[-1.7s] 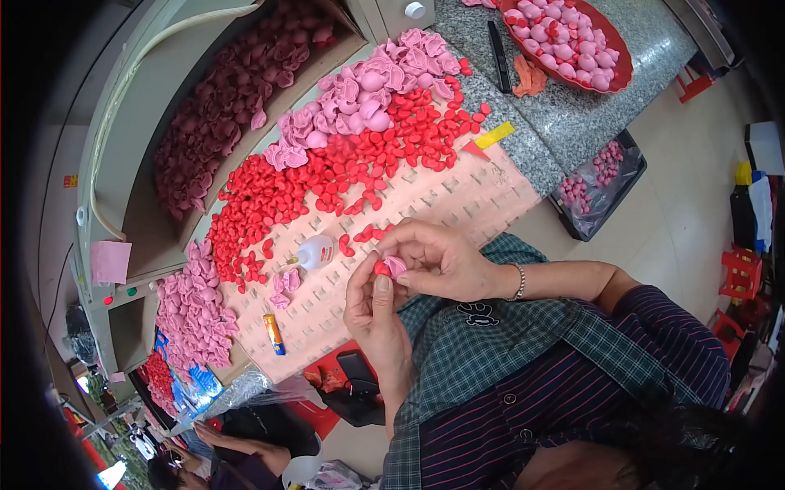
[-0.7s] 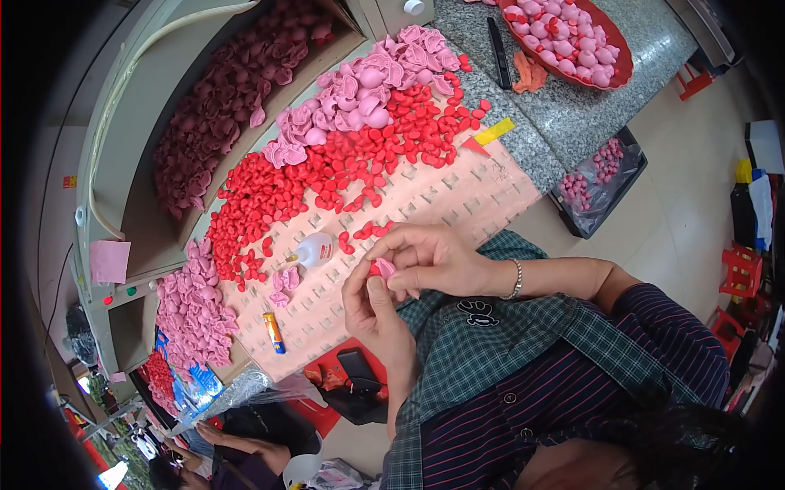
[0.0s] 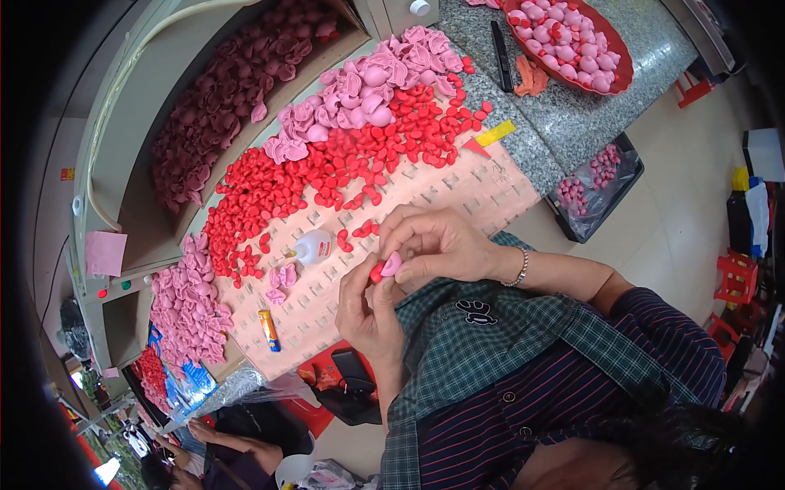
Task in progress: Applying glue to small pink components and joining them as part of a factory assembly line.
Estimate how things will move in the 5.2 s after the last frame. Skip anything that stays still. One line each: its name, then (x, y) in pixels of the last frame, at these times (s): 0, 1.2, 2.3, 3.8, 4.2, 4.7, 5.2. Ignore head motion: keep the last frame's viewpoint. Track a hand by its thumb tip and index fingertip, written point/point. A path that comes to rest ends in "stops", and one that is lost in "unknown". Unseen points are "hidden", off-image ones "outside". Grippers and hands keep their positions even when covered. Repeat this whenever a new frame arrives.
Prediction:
pink toy shell with red feet: (388, 267) (389, 255) (383, 273) (384, 278) (389, 283) (389, 289) (387, 272)
left hand: (383, 275)/(368, 260) (389, 264)/(366, 252) (380, 279)/(364, 260) (371, 287)/(363, 267) (379, 291)/(373, 272) (381, 296)/(369, 282) (376, 286)/(377, 271)
right hand: (400, 267)/(386, 255) (402, 261)/(384, 252) (398, 276)/(378, 264) (401, 279)/(367, 268) (402, 293)/(376, 271) (401, 301)/(376, 281) (399, 278)/(373, 262)

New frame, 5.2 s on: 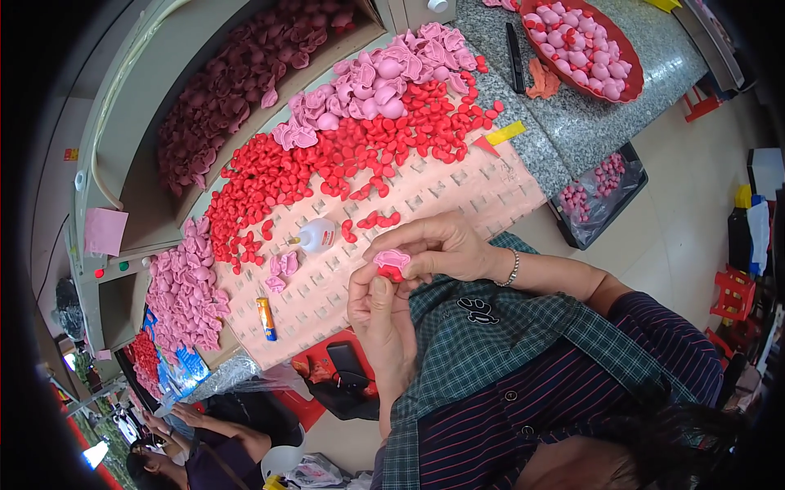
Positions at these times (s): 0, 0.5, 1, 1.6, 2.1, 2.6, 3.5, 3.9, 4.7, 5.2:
pink toy shell with red feet: (391, 263) (393, 256) (400, 226) (401, 223) (395, 234) (390, 251) (380, 252) (381, 249) (393, 230) (388, 240)
white glue bottle with yellow tip: (315, 235) (315, 235) (315, 235) (314, 234) (318, 234) (318, 234) (318, 234) (318, 234) (323, 261) (326, 289)
left hand: (380, 277)/(381, 262) (374, 278)/(361, 264) (335, 255)/(292, 256) (330, 236)/(299, 237) (372, 275)/(341, 264) (394, 259)/(364, 247) (382, 262)/(361, 250) (354, 285)/(329, 272) (327, 264)/(304, 252) (313, 298)/(324, 265)
right hand: (403, 270)/(377, 253) (402, 258)/(376, 240) (418, 217)/(383, 210) (417, 213)/(383, 204) (408, 225)/(379, 221) (400, 248)/(379, 237) (396, 245)/(370, 239) (396, 240)/(367, 235) (409, 219)/(377, 214) (408, 231)/(374, 221)

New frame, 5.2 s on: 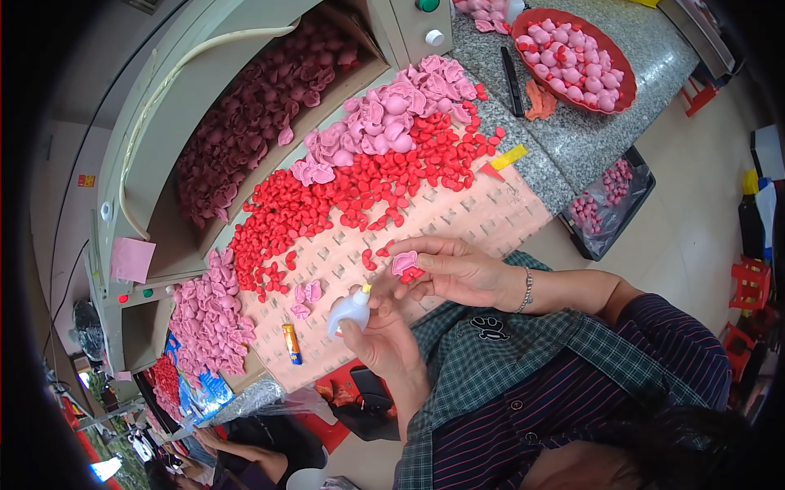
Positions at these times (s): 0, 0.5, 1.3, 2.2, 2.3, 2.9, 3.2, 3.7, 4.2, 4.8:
pink toy shell with red feet: (406, 266) (405, 272) (406, 273) (407, 278) (407, 278) (407, 278) (407, 278) (407, 279) (409, 275) (550, 173)
white glue bottle with yellow tip: (350, 312) (359, 324) (361, 323) (364, 325) (365, 325) (366, 324) (368, 323) (369, 325) (361, 326) (437, 224)
left hand: (338, 321)/(347, 291) (357, 323)/(351, 306) (364, 319)/(353, 306) (364, 317)/(351, 313) (364, 317)/(351, 312) (365, 318)/(353, 313) (369, 318)/(355, 314) (369, 319)/(356, 316) (361, 322)/(353, 313) (440, 210)/(427, 209)
right hand: (423, 256)/(392, 249) (421, 261)/(390, 260) (420, 265)/(390, 260) (419, 265)/(393, 273) stops

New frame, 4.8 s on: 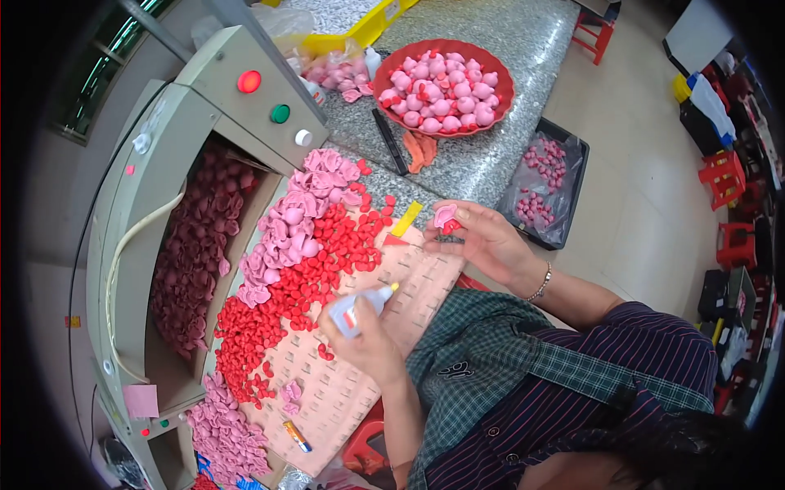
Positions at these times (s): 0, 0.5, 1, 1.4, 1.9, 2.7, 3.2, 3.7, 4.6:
pink toy shell with red feet: (446, 218) (449, 219) (450, 218) (451, 217) (474, 200) stops
white glue bottle with yellow tip: (358, 310) (363, 301) (376, 307) (369, 310) (396, 276) (398, 279) stops
left hand: (357, 297)/(348, 298) (368, 285)/(357, 289) (383, 293)/(362, 297) (380, 295)/(361, 298) (407, 262)/(388, 264) (411, 267)/(388, 266) (414, 265)/(395, 263) (409, 267)/(390, 268) (414, 274)/(397, 268)
right hand: (462, 208)/(437, 207) (465, 209)/(440, 210) (464, 208)/(438, 210) (465, 207)/(439, 208) (489, 192)/(461, 189) stops

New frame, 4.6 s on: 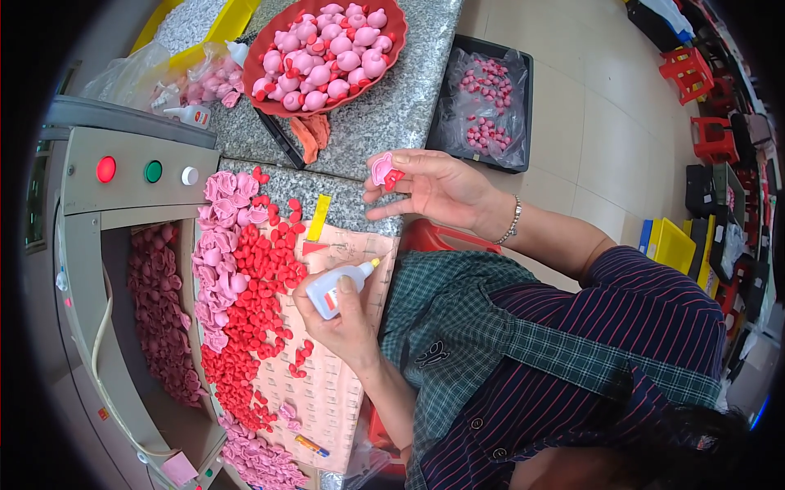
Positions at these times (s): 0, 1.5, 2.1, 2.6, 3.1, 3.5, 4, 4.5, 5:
pink toy shell with red feet: (384, 171) (385, 169) (385, 169) (386, 171) (391, 174) (395, 176) (398, 179) (401, 181) (403, 184)
white glue bottle with yellow tip: (336, 289) (332, 289) (328, 291) (322, 297) (330, 301) (339, 286) (342, 282) (341, 284) (319, 292)
left hand: (343, 278)/(325, 276) (328, 276)/(309, 273) (329, 278)/(305, 278) (315, 286)/(298, 281) (322, 292)/(317, 286) (329, 278)/(324, 275) (333, 273)/(327, 271) (330, 276)/(322, 271) (311, 305)/(310, 281)

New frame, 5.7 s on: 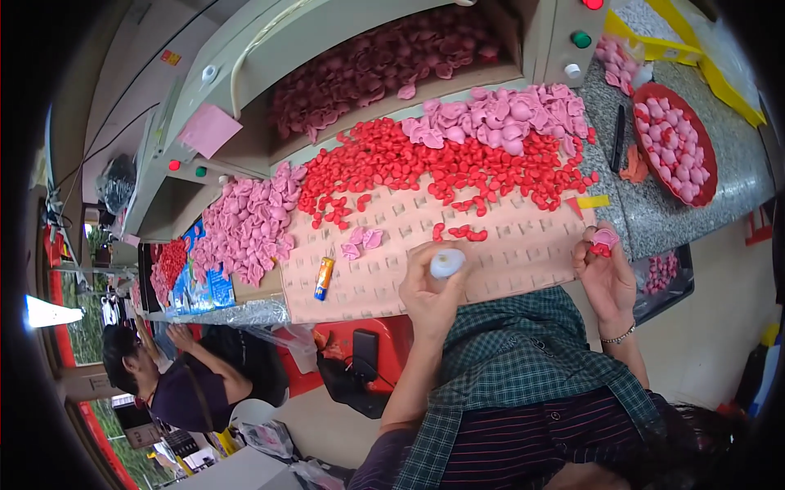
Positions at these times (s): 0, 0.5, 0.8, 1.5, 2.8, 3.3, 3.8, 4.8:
pink toy shell with red feet: (602, 243) (555, 244) (555, 240) (428, 217) (358, 235) (488, 149) (573, 161) (514, 233)
white glue bottle with yellow tip: (446, 262) (388, 264) stops
small orange and blue tube: (324, 278) (324, 278) (324, 278) (317, 280) (362, 273) (361, 273) (363, 273) (307, 278)
left hand: (466, 264)/(449, 247) (410, 257)/(383, 248) (361, 285)/(335, 277) (327, 281)/(321, 272) (345, 266)/(354, 273) (343, 266)/(353, 275) (343, 268)/(356, 276) (355, 287)/(329, 286)
right hand: (618, 245)/(598, 220) (572, 246)/(549, 222) (572, 238)/(549, 218) (445, 213)/(415, 193) (370, 232)/(348, 220) (510, 152)/(480, 127) (593, 167)/(576, 139) (531, 232)/(512, 209)

